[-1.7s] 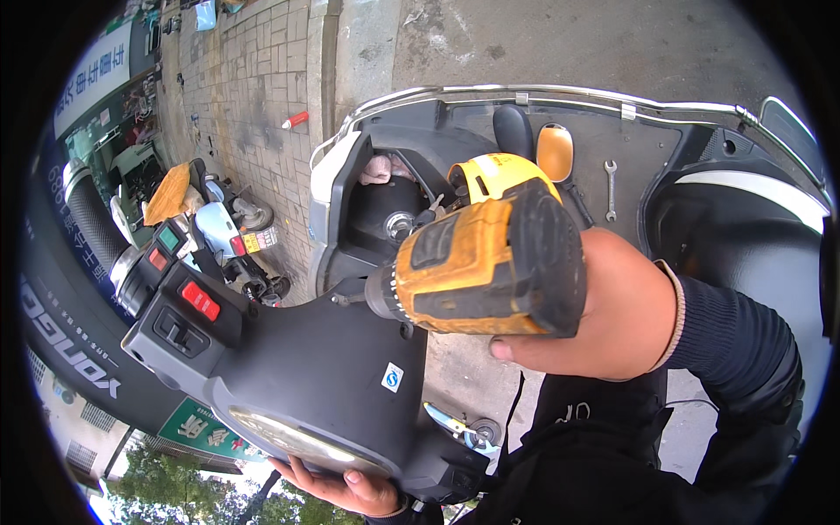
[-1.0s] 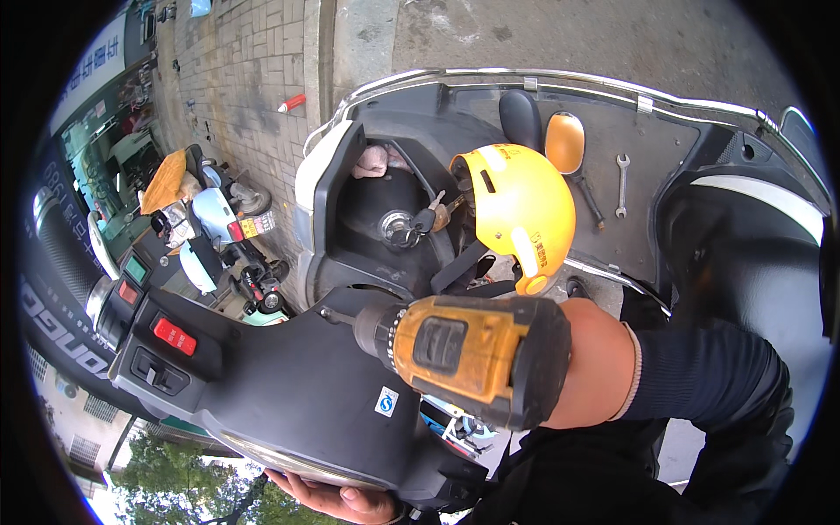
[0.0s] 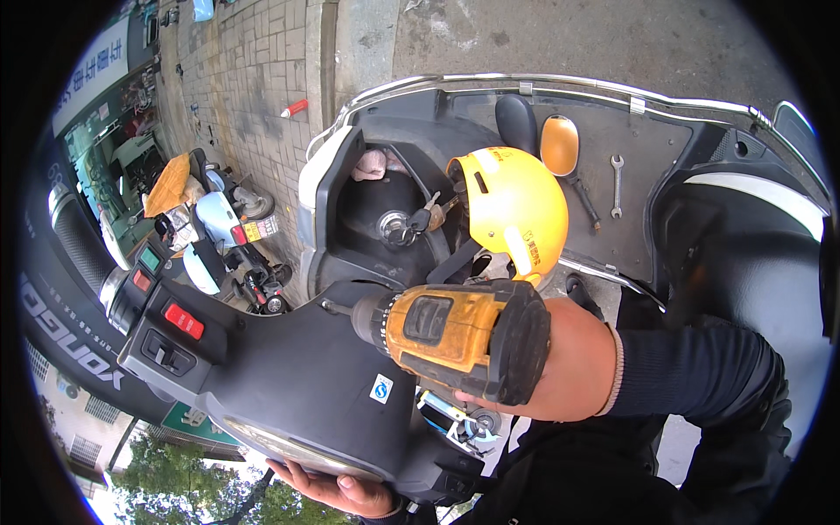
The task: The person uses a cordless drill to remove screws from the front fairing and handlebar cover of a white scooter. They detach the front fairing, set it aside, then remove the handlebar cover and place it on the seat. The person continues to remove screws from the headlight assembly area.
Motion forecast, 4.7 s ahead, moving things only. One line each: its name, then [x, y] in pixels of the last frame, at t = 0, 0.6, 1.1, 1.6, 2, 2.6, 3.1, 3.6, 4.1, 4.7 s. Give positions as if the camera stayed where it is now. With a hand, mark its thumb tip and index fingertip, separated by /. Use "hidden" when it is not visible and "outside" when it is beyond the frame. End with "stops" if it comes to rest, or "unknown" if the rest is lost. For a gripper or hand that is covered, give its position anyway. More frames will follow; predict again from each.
yellow and black cordless drill: [455, 336] [452, 333] [450, 317] [506, 306] [620, 422] [602, 410] [529, 375] [492, 361] [500, 350] [463, 369]
scooter handlebar with grey and white cover: [302, 396] [302, 393] [304, 394] [308, 391] [319, 400] stops
small metal screw: [324, 303] [327, 308] [329, 310] [330, 314] [407, 462] hidden hidden hidden hidden hidden
left hand: [338, 482]/[280, 459] [337, 480]/[283, 455] [335, 479]/[282, 453] [337, 475]/[282, 452] [405, 505]/[310, 502] [397, 501]/[403, 495] [394, 499]/[394, 492] [391, 515]/[387, 505] stops
right hand: [473, 390]/[445, 342] [458, 407]/[435, 345] [462, 403]/[441, 339] [507, 395]/[478, 327] [606, 482]/[584, 428] [588, 461]/[573, 425] [524, 430]/[507, 389] [516, 416]/[506, 386] [521, 408]/[521, 383] [513, 405]/[513, 375]

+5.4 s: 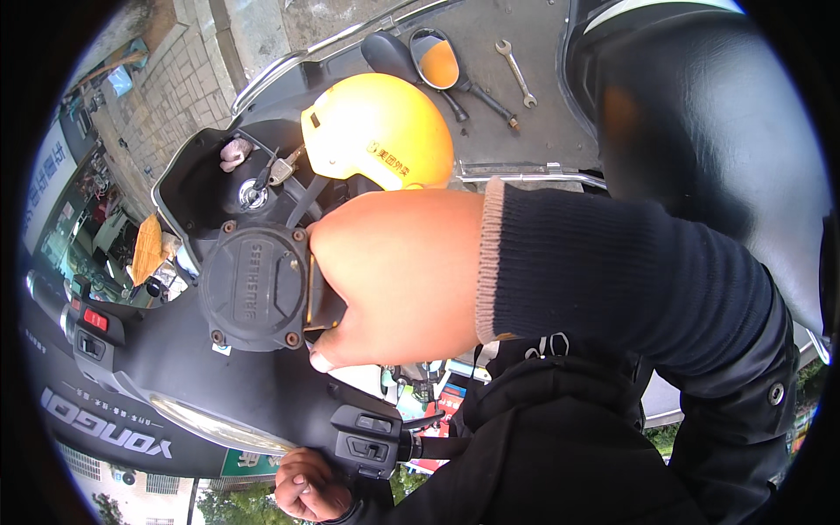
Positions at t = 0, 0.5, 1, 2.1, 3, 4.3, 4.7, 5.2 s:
yellow and black cordless drill: [262, 289] [363, 234] [584, 163] [509, 122] [803, 325] [795, 365] stops
scooter handlebar with grey and white cover: [220, 383] [220, 383] [220, 383] [220, 383] [220, 383] [233, 381] [232, 341] [235, 354]
left hand: [306, 489]/[294, 475] [309, 485]/[305, 474] [310, 463]/[307, 455] [254, 462]/[236, 442] [439, 315]/[440, 311] [343, 396]/[350, 335] [332, 390]/[324, 347] [340, 398]/[330, 366]
right hand: [338, 343]/[366, 306] [416, 341]/[382, 275] [551, 178]/[548, 155] [483, 132]/[488, 128] unknown

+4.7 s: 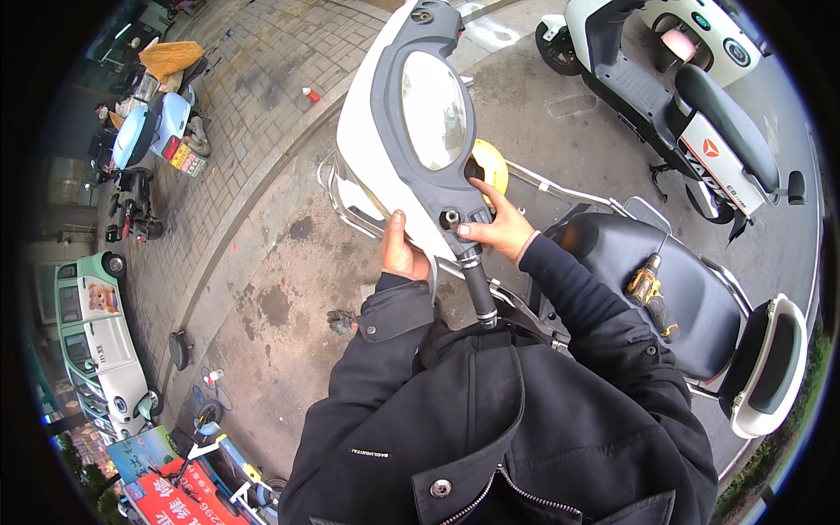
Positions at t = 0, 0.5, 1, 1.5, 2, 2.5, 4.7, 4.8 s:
scooter handlebar with grey and white cover: [417, 125] [421, 127] [420, 123] [417, 124] [413, 119] [409, 125] [397, 126] [396, 125]
left hand: [396, 210]/[405, 196] [408, 214]/[407, 202] [408, 211]/[405, 194] [401, 213]/[403, 200] [333, 116]/[357, 120] [329, 135]/[344, 143] [369, 86]/[338, 80] [370, 68]/[340, 68]
right hand: [458, 232]/[472, 180] [472, 228]/[487, 188] [430, 191]/[445, 155] [428, 198]/[449, 158] [425, 198]/[451, 158] [424, 200]/[451, 161] [415, 204]/[463, 166] [415, 205]/[464, 165]

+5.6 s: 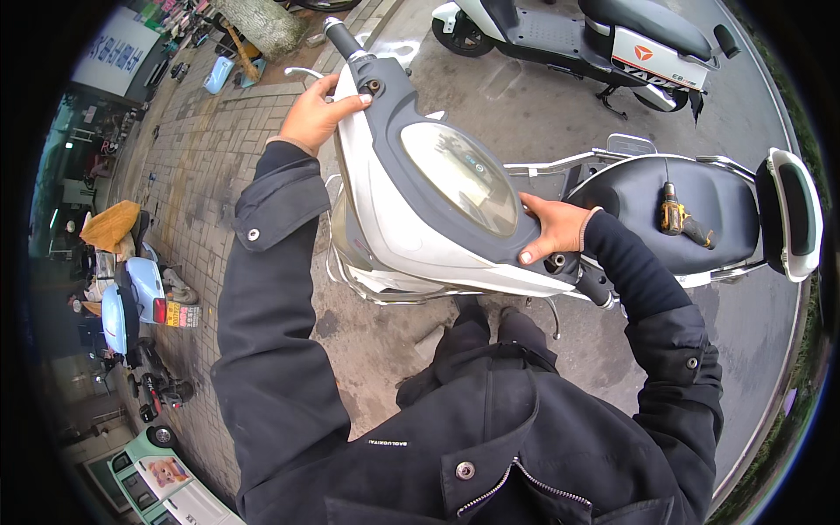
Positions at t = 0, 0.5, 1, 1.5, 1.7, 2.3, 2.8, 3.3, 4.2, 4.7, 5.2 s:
scooter handlebar with grey and white cover: [440, 190] [435, 187] [433, 199] [432, 200] [432, 203] [438, 202] [437, 194] [437, 199] [436, 197] [439, 193] [472, 177]
left hand: [368, 97]/[350, 79] [365, 110]/[352, 83] [357, 107]/[340, 95] [351, 87]/[344, 95] [297, 101]/[298, 113] [333, 147]/[348, 145] [355, 110]/[352, 116] [365, 102]/[334, 118] [324, 80]/[341, 96] [336, 113]/[327, 135] [385, 403]/[389, 412]
right hand: [521, 265]/[513, 195] [357, 68]/[403, 52] [340, 85]/[362, 81] [347, 75]/[368, 73] [350, 72]/[372, 75] [362, 68]/[382, 68] [354, 65]/[353, 73] [334, 71]/[336, 76] [334, 59]/[350, 81] [348, 54]/[357, 51] [396, 35]/[398, 35]

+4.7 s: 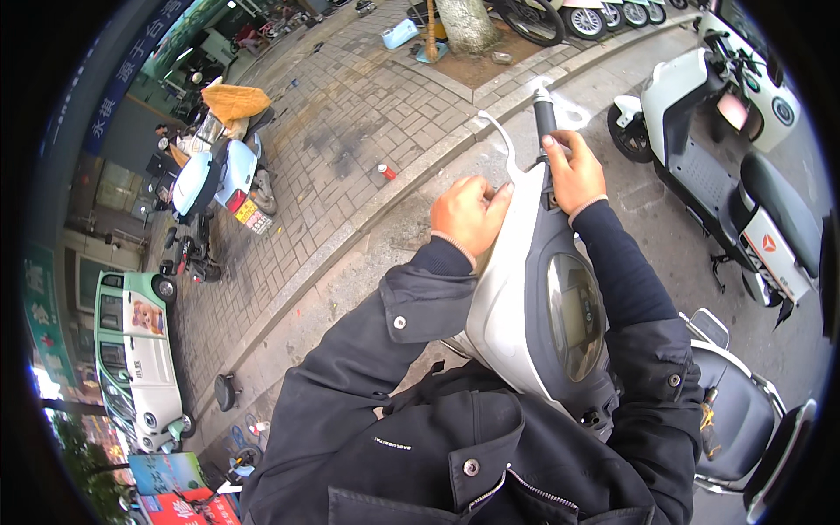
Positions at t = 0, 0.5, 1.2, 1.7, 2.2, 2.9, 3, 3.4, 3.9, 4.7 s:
scooter handlebar with grey and white cover: [545, 308] [530, 304] [522, 253] stops
left hand: [507, 192]/[489, 204] [380, 411]/[378, 420] [314, 334]/[314, 338] [281, 294]/[281, 300] [274, 208]/[275, 213] [271, 129]/[270, 134] [272, 124]/[271, 129] [293, 99]/[291, 105] [286, 76]/[286, 79] [283, 81]/[284, 84]
right hand: [546, 140]/[553, 138] [591, 142]/[591, 138] [399, 239]/[406, 240] [368, 215]/[378, 215] [336, 164]/[342, 162] [339, 98]/[342, 100] [335, 77]/[339, 79] [346, 52]/[349, 54] [348, 50]/[351, 52] [284, 68]/[288, 67]

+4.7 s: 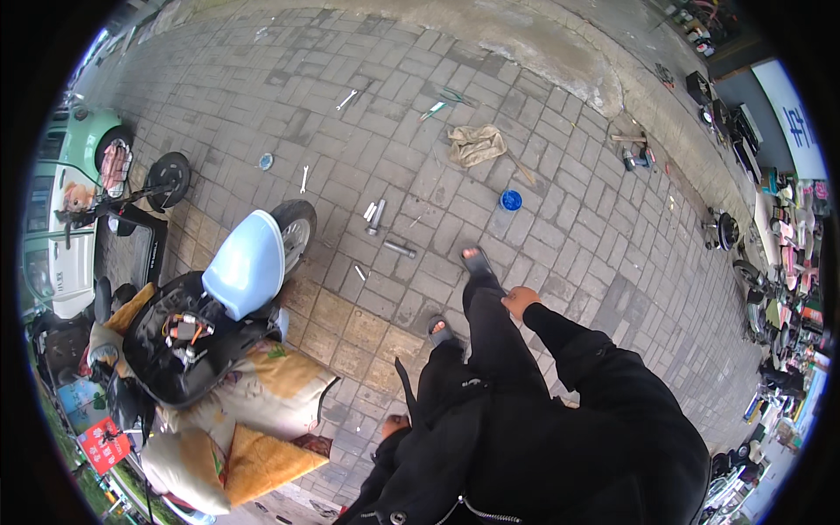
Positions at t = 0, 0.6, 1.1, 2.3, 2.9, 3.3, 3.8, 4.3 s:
thin screwdriver: hidden [443, 165] hidden [375, 512] outside outside outside outside
left hand: [404, 417]/[398, 420] [441, 432]/[441, 442] [447, 426]/[450, 428] [371, 519]/[373, 515] outside outside outside outside
right hand: [501, 300]/[509, 302] [439, 172]/[450, 174] [452, 240]/[453, 237] [378, 513]/[383, 509] outside outside outside outside

